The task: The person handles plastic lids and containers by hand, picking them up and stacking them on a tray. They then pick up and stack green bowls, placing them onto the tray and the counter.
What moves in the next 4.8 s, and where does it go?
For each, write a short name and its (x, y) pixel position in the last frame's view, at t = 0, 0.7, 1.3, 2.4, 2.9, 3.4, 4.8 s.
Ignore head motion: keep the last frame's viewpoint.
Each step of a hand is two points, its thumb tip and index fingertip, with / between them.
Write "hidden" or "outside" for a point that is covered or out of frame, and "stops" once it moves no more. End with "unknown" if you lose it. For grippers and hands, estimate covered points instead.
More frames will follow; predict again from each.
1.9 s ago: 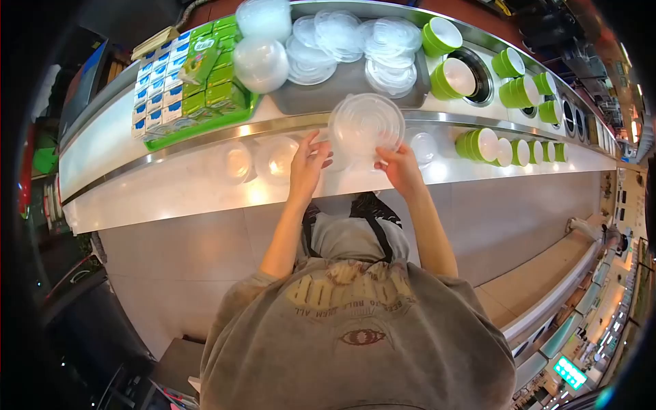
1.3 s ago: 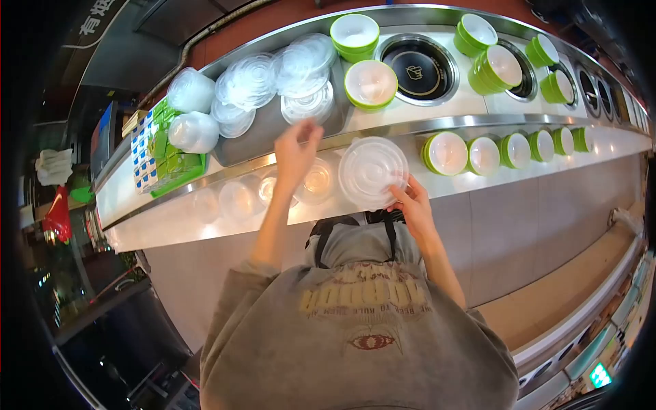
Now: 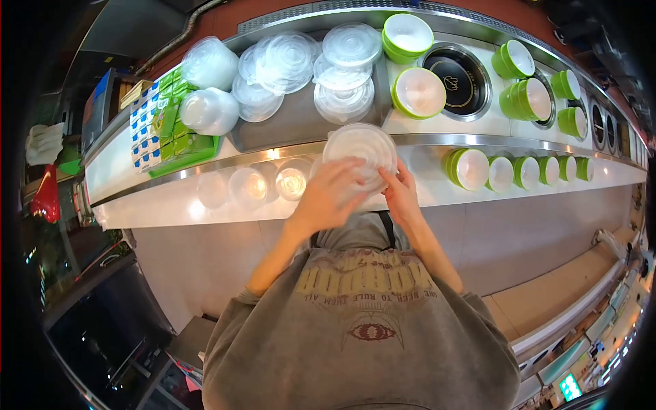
stack of clear plastic lids: (360, 158) (360, 177) (334, 154) (327, 159) (360, 166) (354, 157) (303, 170)
clear plastic lid: (352, 46) (334, 46) (292, 154) hidden hidden hidden hidden
clear plastic lid: hidden hidden (325, 62) (325, 62) (332, 56) (296, 82) hidden
left hand: (358, 190)/(357, 183) (352, 66)/(354, 51) (298, 145)/(292, 127) (312, 147)/(306, 135) (343, 76)/(341, 66) (275, 104)/(273, 93) (282, 157)/(283, 141)
right hand: (382, 167)/(383, 151) (375, 187)/(379, 173) (361, 165)/(363, 146) (351, 166)/(363, 145) (380, 174)/(387, 159) (375, 163)/(383, 150) (314, 180)/(337, 143)

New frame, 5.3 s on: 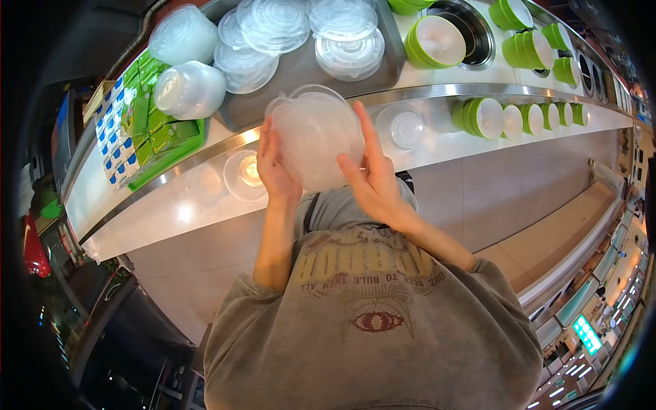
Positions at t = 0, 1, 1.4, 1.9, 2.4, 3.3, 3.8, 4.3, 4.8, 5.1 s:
stack of clear plastic lids: (318, 138) (318, 137) (346, 129) (330, 141) (344, 141) (407, 145) (418, 134) (463, 148) (477, 142) (487, 150)
clear plastic lid: (343, 16) (343, 16) (343, 16) (343, 16) (343, 16) outside (394, 122) hidden hidden hidden
left hand: (271, 131)/(274, 112) (269, 131)/(273, 112) (247, 145)/(246, 128) (309, 144)/(283, 113) (322, 140)/(306, 111) (346, 2)/outside (378, 127)/(361, 100) (449, 145)/(429, 119) (407, 73)/(391, 58) (361, 34)/(355, 17)
right hand: (339, 164)/(356, 109) (354, 144)/(363, 123) (378, 130)/(386, 109) (374, 136)/(371, 107) (374, 139)/(378, 111) (432, 153)/(442, 131) (444, 140)/(448, 107) (490, 148)/(479, 117) (498, 146)/(494, 120) (505, 155)/(503, 131)

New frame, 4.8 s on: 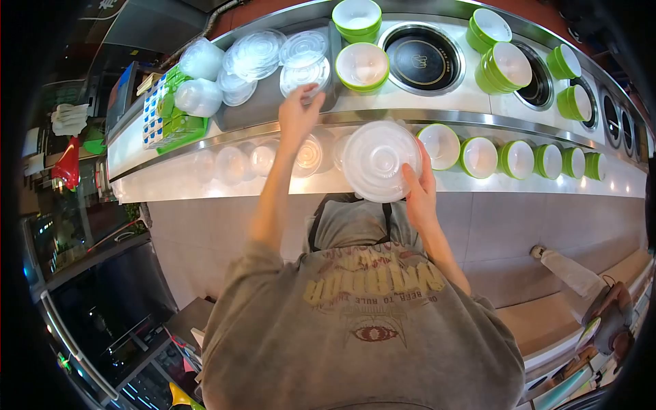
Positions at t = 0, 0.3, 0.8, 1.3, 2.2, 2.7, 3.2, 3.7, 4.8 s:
stack of clear plastic lids: (381, 161) (400, 172) (392, 167) (311, 162) (257, 142) (284, 143) (295, 144) (298, 148) (270, 139)
clear plastic lid: (303, 48) (305, 47) (275, 34) hidden hidden hidden hidden hidden hidden
left hand: (322, 96)/(315, 85) (311, 66)/(308, 51) (255, 53)/(252, 41) (270, 168)/(271, 155) (241, 138)/(242, 123) (241, 103)/(240, 101) (280, 89)/(273, 92) (284, 90)/(276, 88) (239, 158)/(238, 159)
right hand: (405, 166)/(415, 141) (422, 179)/(432, 156) (414, 173)/(424, 148) (346, 151)/(351, 126) (263, 145)/(284, 119) (289, 147)/(307, 129) (299, 149)/(318, 130) (302, 153)/(324, 135) (306, 139)/(308, 128)

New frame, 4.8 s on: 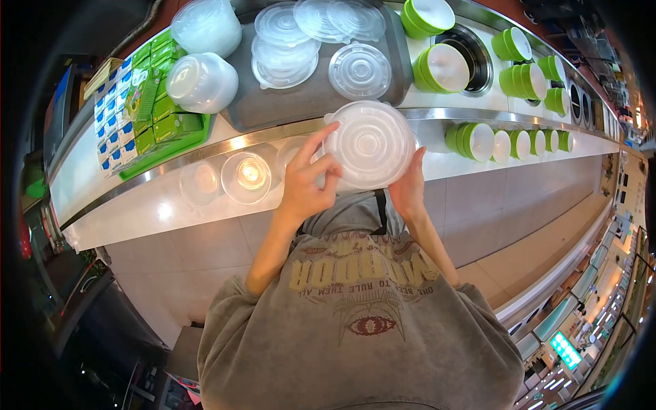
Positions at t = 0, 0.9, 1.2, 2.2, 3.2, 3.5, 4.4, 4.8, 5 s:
stack of clear plastic lids: (370, 143) (374, 145) (367, 146) (381, 147) (422, 144) (416, 139) (385, 147) (391, 139) (391, 142)
clear plastic lid: (360, 72) (360, 72) (360, 72) (360, 72) (365, 103) (361, 118) hidden hidden hidden
left hand: (329, 171)/(333, 174) (356, 156)/(333, 115) (360, 158)/(334, 111) (338, 137)/(353, 110) (336, 123)/(345, 111) (329, 143)/(343, 137) (351, 143)/(350, 113) (303, 80)/(277, 64) (294, 43)/(275, 27)
right hand: (418, 146)/(397, 129) (397, 150)/(406, 122) (388, 160)/(404, 124) (398, 161)/(427, 132) (452, 153)/(432, 135) (444, 149)/(423, 132) (414, 151)/(407, 128) stops

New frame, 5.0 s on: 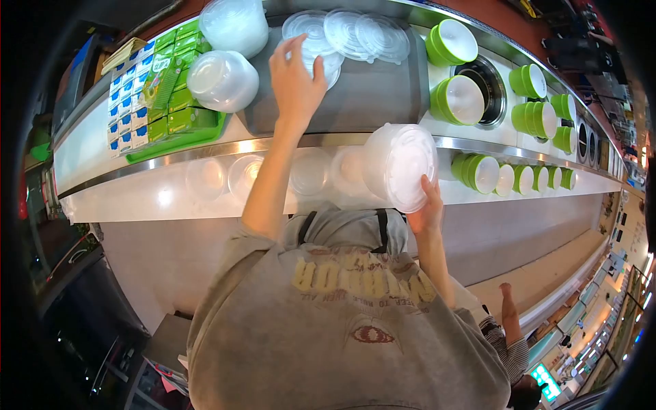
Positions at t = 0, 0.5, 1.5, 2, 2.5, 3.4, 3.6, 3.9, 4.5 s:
stack of clear plastic lids: (401, 167) (407, 172) (412, 141) (405, 149) (399, 148) (401, 152) (402, 152) (407, 121) (364, 73)
few overlapping clear plastic lids: (366, 36) (375, 37) (374, 110) hidden hidden hidden hidden hidden hidden
pile of clear plastic lids: (316, 56) (316, 56) (316, 56) (316, 56) (316, 56) (330, 60) (332, 63) (334, 64) (323, 75)
left hand: (321, 56)/(305, 38) (372, 37)/(341, 15) (368, 123)/(364, 99) (379, 156)/(373, 115) (378, 174)/(367, 115) (311, 73)/(308, 59) (313, 75)/(307, 60) (315, 67)/(301, 49) (315, 76)/(308, 65)
right hand: (423, 176)/(421, 156) (429, 183)/(428, 160) (438, 156)/(430, 137) (433, 161)/(417, 143) (431, 163)/(411, 145) unknown

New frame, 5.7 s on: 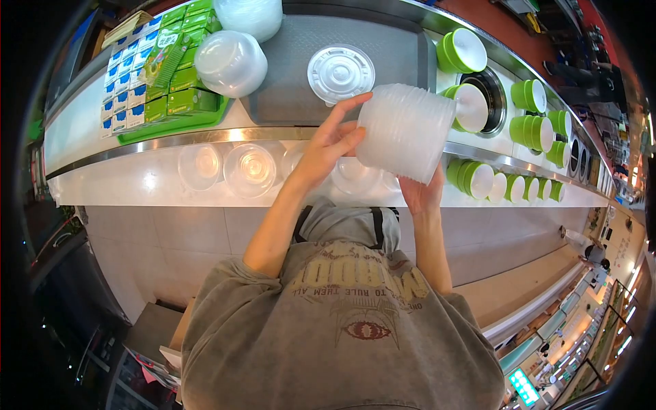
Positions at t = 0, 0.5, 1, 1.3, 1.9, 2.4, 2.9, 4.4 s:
stack of clear plastic lids: (406, 132) (418, 141) (422, 143) (414, 145) (404, 144) (371, 79) (343, 57) (352, 17)
left hand: (365, 133)/(365, 99) (376, 146)/(373, 105) (387, 160)/(377, 114) (371, 152)/(365, 111) (378, 157)/(360, 112) (318, 75)/(323, 74) (303, 59)/(306, 64) (290, 129)/(280, 110)
right hand: (438, 147)/(417, 129) (444, 159)/(424, 137) (440, 161)/(420, 141) (441, 163)/(420, 143) (440, 158)/(414, 139) (399, 81)/(397, 71) (371, 57)/(373, 59) (450, 147)/(445, 84)

